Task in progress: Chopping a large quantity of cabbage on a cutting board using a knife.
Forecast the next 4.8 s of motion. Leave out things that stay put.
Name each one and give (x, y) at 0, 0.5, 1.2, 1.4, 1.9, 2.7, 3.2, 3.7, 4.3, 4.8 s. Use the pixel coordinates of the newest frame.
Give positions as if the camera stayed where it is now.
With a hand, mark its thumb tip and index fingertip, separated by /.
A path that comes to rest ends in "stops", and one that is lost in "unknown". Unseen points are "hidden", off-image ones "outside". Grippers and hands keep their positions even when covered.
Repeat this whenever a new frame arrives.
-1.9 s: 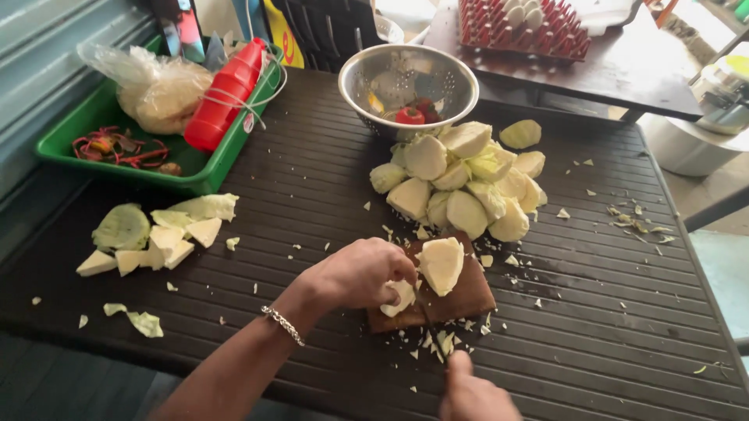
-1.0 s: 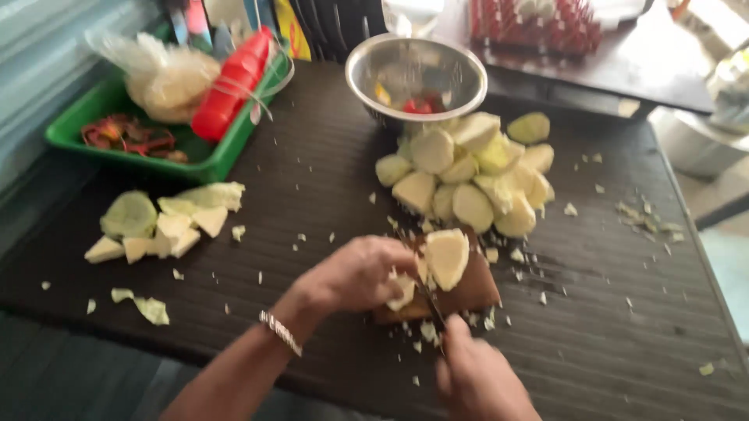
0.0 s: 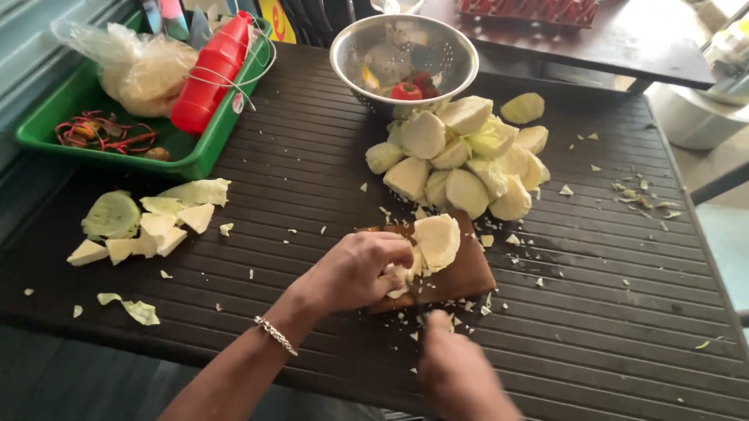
red-handled knife: (420, 311) (432, 303) (406, 309) (403, 304) (407, 297) (403, 302) (532, 299) (530, 298) (522, 301) (536, 304)
small white cabbage core chunk: (398, 281) (396, 285) (372, 274) (359, 275) (373, 283) (361, 287) (172, 265) stops
pale cabbage wedge: (437, 241) (437, 241) (437, 241) (437, 241) (437, 241) (437, 241) (437, 241) (421, 207) (367, 137) (374, 136)
left hand: (397, 278)/(403, 267) (398, 283)/(398, 269) (378, 291)/(375, 265) (359, 288)/(356, 256) (371, 293)/(381, 275) (359, 296)/(361, 276) (293, 267)/(277, 236) (429, 234)/(423, 179) (370, 147)/(355, 138) (443, 286)/(428, 247)
right hand: (437, 356)/(441, 336) (442, 355)/(452, 339) (404, 356)/(405, 344) (399, 356)/(400, 339) (408, 351)/(413, 335) (417, 344)/(421, 325) (504, 334)/(513, 330) (503, 337)/(514, 328) (492, 342)/(506, 332) (507, 351)/(521, 339)

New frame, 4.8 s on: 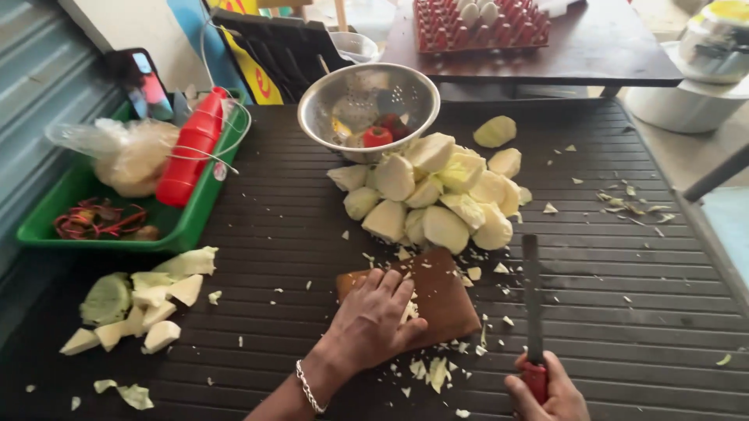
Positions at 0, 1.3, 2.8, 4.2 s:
red-handled knife: (535, 327) (426, 340) (427, 346) (450, 353)
left hand: (425, 326)/(408, 284) (388, 325)/(397, 319) (375, 322)/(377, 318) (387, 341)/(380, 335)
right hand: (510, 382)/(524, 367) (452, 399)/(430, 342) (453, 419)/(435, 352) (498, 383)/(467, 343)

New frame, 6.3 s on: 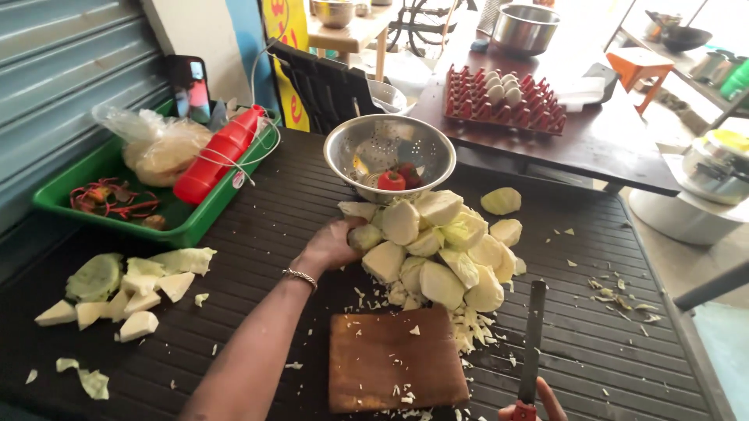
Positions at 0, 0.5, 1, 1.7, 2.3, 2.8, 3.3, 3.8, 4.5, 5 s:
red-handled knife: hidden hidden hidden (463, 406) (473, 406) (481, 407) (447, 401) (433, 357) (439, 387) (429, 369)
light green cabbage wedge: (365, 237) (316, 253) (384, 374) (423, 372) (407, 358) (422, 375) (424, 370) (423, 371) (423, 361) (419, 367)
left hand: (368, 251)/(366, 223) (309, 254)/(322, 257) (391, 402)/(379, 342) (421, 390)/(425, 369) outside/(441, 400) (425, 389)/(428, 373) (419, 370)/(423, 362) stops

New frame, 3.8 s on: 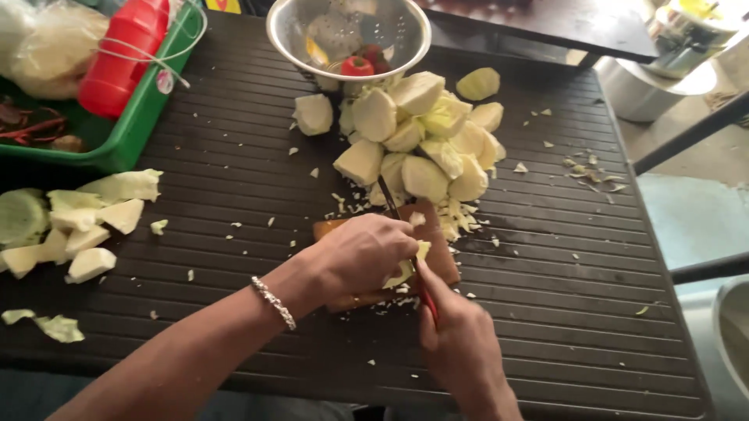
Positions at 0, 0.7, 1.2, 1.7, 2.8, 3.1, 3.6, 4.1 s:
red-handled knife: (412, 251) (420, 279) (409, 264) (416, 272) (416, 277) (410, 287) (404, 271) (424, 287)
light green cabbage wedge: (403, 267) (403, 257) (399, 264) (402, 260) (397, 260) (395, 258) (396, 256) (405, 245)
left hand: (400, 265)/(402, 257) (398, 266)/(397, 258) (399, 270)/(397, 258) (402, 275)/(397, 259) (383, 266)/(392, 260) (382, 264)/(401, 255) (392, 265)/(392, 251) (386, 248)/(388, 248)
right hand: (427, 317)/(423, 266) (433, 322)/(425, 273) (424, 314)/(416, 267) (424, 308)/(416, 263) (425, 343)/(420, 289) (420, 335)/(414, 285) (419, 332)/(413, 283) (432, 331)/(431, 276)

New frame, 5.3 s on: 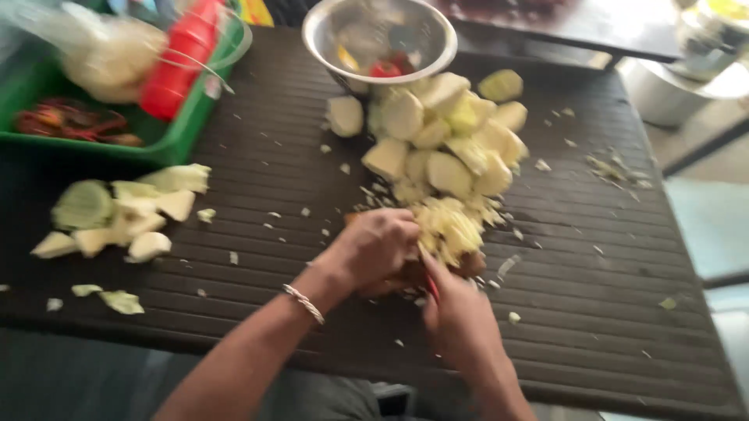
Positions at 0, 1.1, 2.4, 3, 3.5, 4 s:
red-handled knife: (421, 257) (414, 270) (424, 301) (451, 262) (511, 273) (550, 282)
wooden cutting board: (412, 249) (412, 249) (412, 249) (385, 269) (400, 262) (400, 262)
light green cabbage wedge: (428, 234) (422, 235) (431, 243) (457, 237) (480, 242) (480, 242)
left hand: (408, 247)/(404, 249) (389, 257)/(393, 263) (392, 267)/(396, 263) (360, 312)/(356, 297) (460, 277)/(452, 258) (507, 314)/(500, 310)
right hand: (433, 301)/(425, 254) (433, 338)/(425, 282) (440, 356)/(433, 298) (463, 316)/(460, 268) (507, 327)/(525, 280) (539, 331)/(562, 295)

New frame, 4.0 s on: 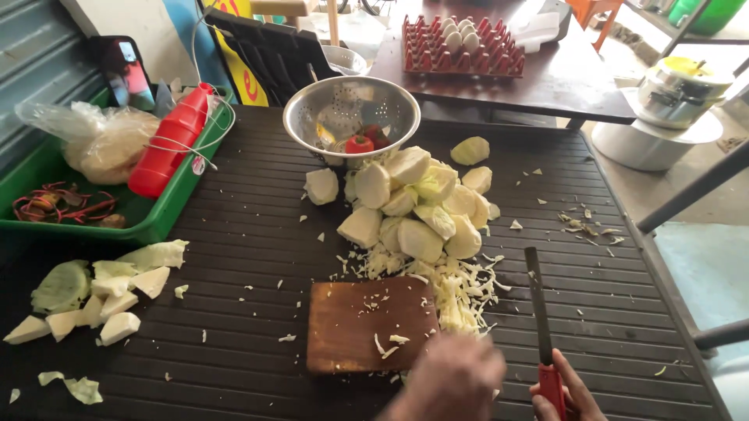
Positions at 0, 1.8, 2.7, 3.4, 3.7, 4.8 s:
red-handled knife: (544, 339) (419, 360) (421, 358) (406, 340) (406, 330) (423, 351)
rounded pale cabbage wedge: (372, 185) (346, 313) (380, 347) (381, 336) (381, 344) (375, 340)
left hand: (487, 380)/(479, 377) (336, 320)/(338, 291) (378, 350)/(392, 325) (376, 341)/(394, 324) (376, 347)/(393, 327) (383, 345)/(380, 311)
right hand: (539, 395)/(559, 354) (445, 396)/(436, 392) (428, 409)/(428, 354) (414, 388)/(413, 341) (421, 398)/(417, 348) (425, 408)/(436, 360)

